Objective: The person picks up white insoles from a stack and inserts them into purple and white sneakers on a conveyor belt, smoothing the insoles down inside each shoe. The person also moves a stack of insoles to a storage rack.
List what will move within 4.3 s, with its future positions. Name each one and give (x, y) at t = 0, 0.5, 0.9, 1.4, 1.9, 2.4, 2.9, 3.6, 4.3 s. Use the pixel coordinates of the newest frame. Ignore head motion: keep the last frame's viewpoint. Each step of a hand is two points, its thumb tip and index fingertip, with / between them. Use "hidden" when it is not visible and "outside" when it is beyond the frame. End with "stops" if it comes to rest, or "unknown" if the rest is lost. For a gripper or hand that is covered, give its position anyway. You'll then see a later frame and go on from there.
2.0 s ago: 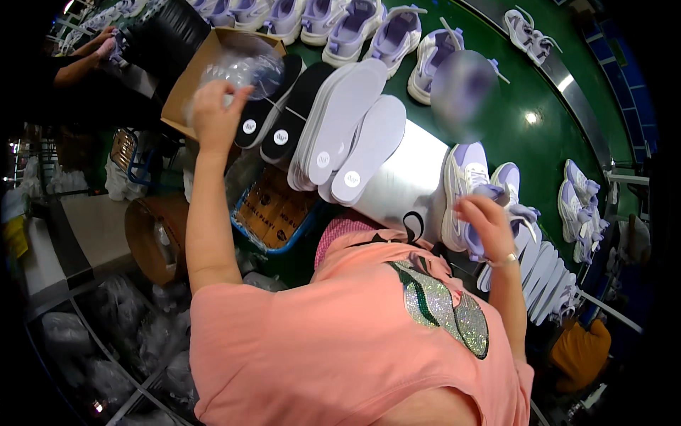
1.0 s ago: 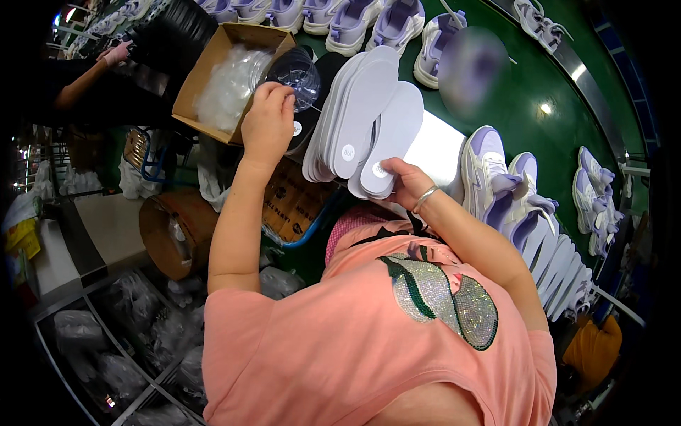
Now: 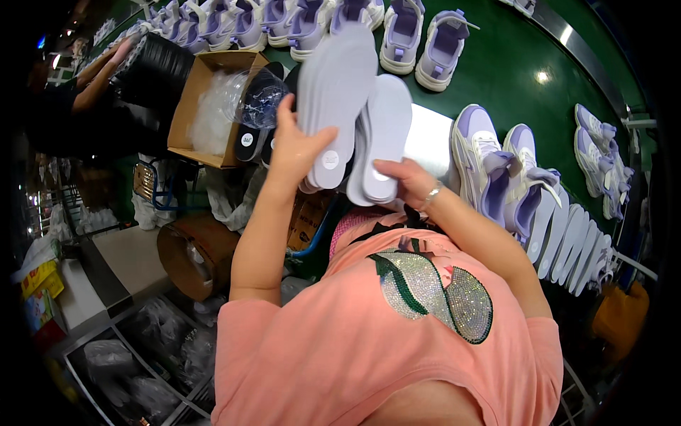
large stack of white insoles: (334, 104) (360, 133) (405, 151) (365, 128) (366, 126) (364, 125) (362, 124) (352, 129) (337, 294)
small stack of white insoles: (383, 136) (436, 155) (457, 181) (457, 181) (457, 181) (457, 181) (453, 152) (462, 150) (397, 380)
left hand: (332, 130)/(297, 99) (340, 170)/(364, 139) (381, 162)/(406, 139) (367, 150)/(340, 104) (363, 159)/(331, 108) (371, 147)/(338, 99) (364, 149)/(337, 100) (357, 145)/(328, 113) (341, 317)/(338, 287)
right hand: (379, 160)/(371, 158) (439, 175)/(444, 182) (448, 77)/(416, 62) (410, 65)/(401, 56) (411, 65)/(401, 61) (389, 98)/(384, 81) (441, 163)/(452, 160) (449, 160)/(472, 128) (396, 242)/(382, 213)

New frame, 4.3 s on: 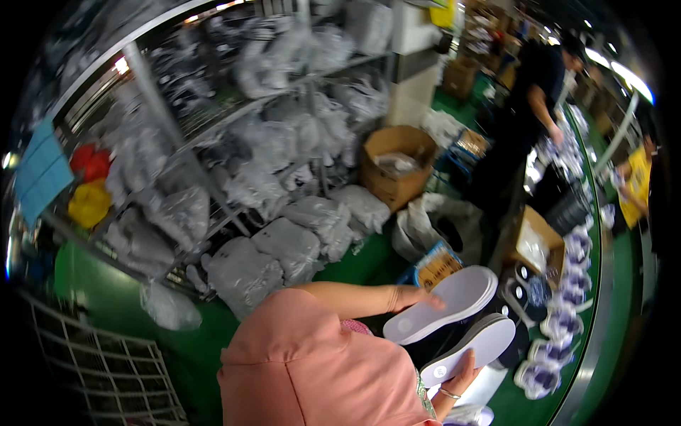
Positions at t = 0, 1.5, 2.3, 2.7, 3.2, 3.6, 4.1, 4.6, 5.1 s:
large stack of white insoles: (445, 305) (112, 176) (111, 180) hidden hidden hidden hidden hidden hidden
small stack of white insoles: (470, 349) (130, 64) (141, 76) (149, 90) hidden hidden hidden hidden hidden
purple and white sneaker: (524, 400) (524, 400) (524, 400) (524, 400) (524, 400) (524, 400) (524, 400) (490, 422) (500, 419)
left hand: (443, 307)/(451, 307) (107, 161)/(114, 163) (95, 145)/(91, 145) (124, 68)/(138, 67) (112, 77)/(105, 67) (277, 176)/(285, 149) (409, 353)/(433, 349) (445, 424)/(465, 418) (470, 407)/(482, 402)
right hand: (469, 351)/(478, 344) (105, 71)/(106, 74) (123, 75)/(133, 69) (116, 83)/(125, 76) (252, 229)/(256, 219) (342, 323)/(350, 316) (388, 395)/(396, 388) outside outside

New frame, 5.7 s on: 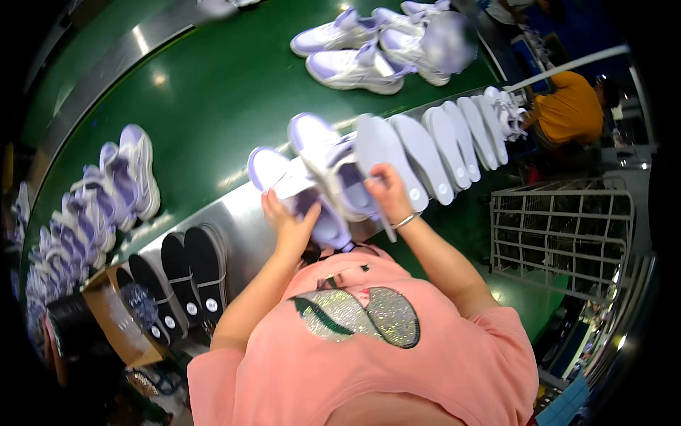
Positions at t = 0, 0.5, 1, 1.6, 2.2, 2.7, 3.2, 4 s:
purple and white sneaker: (296, 194) (244, 132) (234, 135) (224, 132) (227, 136) (229, 138) (231, 136) (191, 151)
purple and white sneaker: (332, 165) (260, 98) (248, 94) (248, 94) (248, 94) (248, 94) (248, 94) (257, 100)
white insole: (375, 170) (286, 75) (256, 130) (241, 129) hidden hidden (245, 139) hidden
white insole: (424, 158) (424, 158) (424, 158) (424, 158) (424, 158) (424, 158) (424, 158) (436, 141)
left hand: (312, 205)/(273, 184) (239, 124)/(213, 124) (214, 112)/(213, 116) (220, 120)/(219, 118) (219, 122)/(213, 124) (219, 124)/(214, 123) (216, 127)/(211, 122) (245, 89)/(228, 75)
right hand: (364, 184)/(371, 174) (280, 82)/(286, 81) (267, 142)/(269, 138) (248, 145)/(250, 134) (254, 146)/(256, 147) (263, 149)/(266, 148) (270, 165)/(264, 158) (442, 163)/(452, 152)

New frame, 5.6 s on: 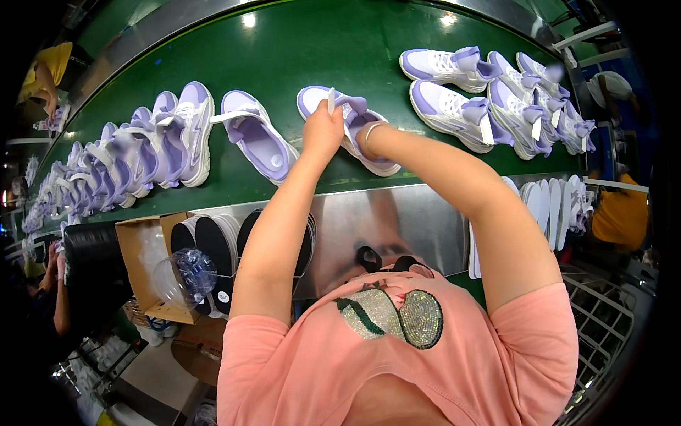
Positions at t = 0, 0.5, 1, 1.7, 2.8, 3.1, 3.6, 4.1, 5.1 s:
purple and white sneaker: (347, 128) (349, 126) (306, 119) (300, 133) stops
purple and white sneaker: (455, 115) (455, 115) (455, 115) (399, 172) (397, 208) (389, 209) (393, 211) (401, 214) (416, 218)
purple and white sneaker: (447, 67) (447, 67) (447, 67) (446, 169) (471, 257) stops
white insole: (488, 216) (488, 216) (488, 216) (488, 216) (434, 252) (408, 228) (416, 232) (420, 233) (426, 235)
left hand: (339, 107)/(332, 105) (341, 106)/(333, 105) (284, 97)/(274, 76) (402, 198)/(381, 163) (401, 206)/(398, 188) (396, 215)/(392, 197) (399, 216)/(394, 199) (406, 219)/(402, 201) (413, 194)/(409, 199)
right hand: (372, 152)/(371, 149) (385, 173)/(382, 166) (492, 113)/(489, 104) (413, 201)/(418, 189) (454, 277)/(458, 274) (411, 242)/(413, 235) (424, 253)/(426, 248) (414, 246)/(401, 225) (430, 206)/(426, 195)

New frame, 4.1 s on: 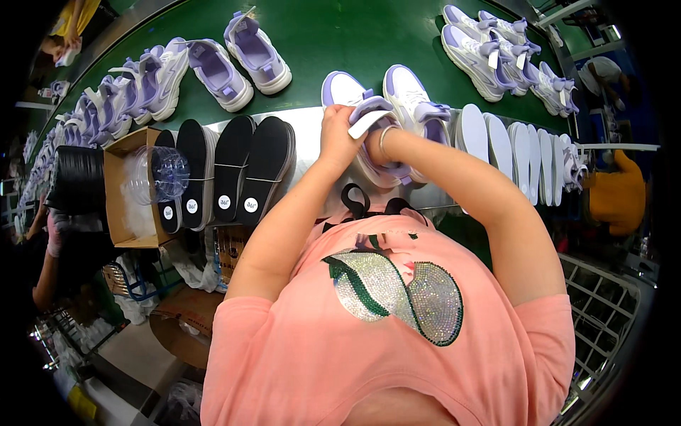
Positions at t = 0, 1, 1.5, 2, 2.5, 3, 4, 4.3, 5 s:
purple and white sneaker: (360, 126) (376, 131) (377, 128) (371, 117) (399, 110) stops
purple and white sneaker: (416, 110) (416, 110) (416, 110) (416, 110) (439, 122) (447, 126) (448, 123) (443, 124) (438, 120)
white insole: (382, 145) (392, 151) (392, 148) (397, 140) (404, 130) stops
white insole: (500, 151) (500, 151) (500, 151) (500, 151) (500, 151) (500, 151) (520, 170) (455, 172) (443, 139)
left hand: (364, 128)/(359, 110) (370, 103)/(370, 114) (370, 97)/(368, 109) (394, 124)/(382, 103) (155, 139)/(126, 145) (439, 128)/(460, 109) (445, 104)/(434, 99) (447, 110)/(437, 106) (444, 110)/(434, 104)
right hand: (375, 158)/(362, 141) (387, 110)/(381, 97) (385, 99)/(383, 93) (416, 125)/(413, 125) (458, 128)/(453, 124) (457, 131)/(467, 148) (518, 158)/(514, 162) (454, 156)/(456, 155) (447, 150)/(449, 149)

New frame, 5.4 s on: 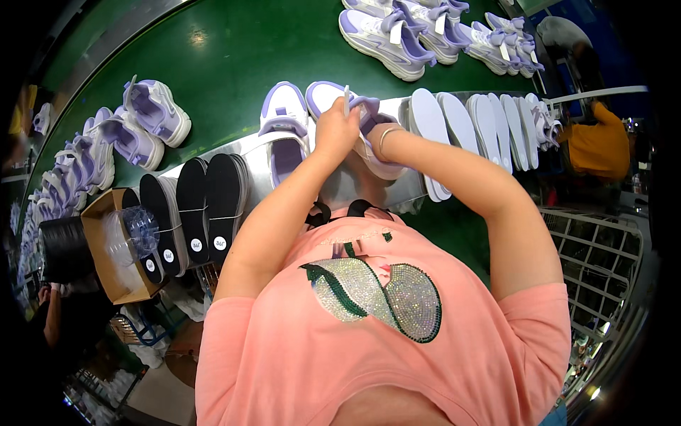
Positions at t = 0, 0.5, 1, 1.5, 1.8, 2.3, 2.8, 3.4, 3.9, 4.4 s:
purple and white sneaker: (284, 133) (284, 133) (284, 133) (284, 133) (284, 133) (284, 133) (247, 84) (199, 74) stops
purple and white sneaker: (353, 128) (357, 128) (366, 129) (359, 133) (361, 126) (345, 135) (294, 90) (238, 61) stops
purple and white sneaker: (384, 44) (384, 44) (384, 44) (384, 44) (384, 44) (384, 44) (381, 30) (359, 53) (374, 108) (355, 121)
purple and white sneaker: (375, 3) (375, 3) (375, 3) (375, 3) (375, 3) (375, 3) (375, 3) (384, 28) (399, 97) (399, 97)
white insole: (376, 140) (380, 140) (379, 147) (378, 155) (369, 155) (357, 155) hidden hidden hidden hidden
white insole: (431, 128) (431, 128) (431, 128) (431, 128) (431, 128) (431, 128) (431, 128) (431, 128) (450, 125) (456, 103)
left hand: (358, 109)/(349, 104) (362, 105)/(349, 104) (354, 93)/(359, 108) (364, 118)/(354, 107) (406, 148)/(403, 127) (140, 218)/(119, 222) (273, 105)/(251, 67) (335, 105)/(321, 92) (354, 116)/(350, 95) (346, 105)/(339, 98)
right hand: (385, 155)/(382, 149) (399, 174)/(398, 163) (374, 115)/(369, 106) (415, 124)/(412, 124) (414, 136)/(410, 134) (371, 152)/(373, 142) (398, 67)/(401, 52) (377, 61)/(383, 50) (428, 128)/(436, 113) (460, 135)/(465, 134)

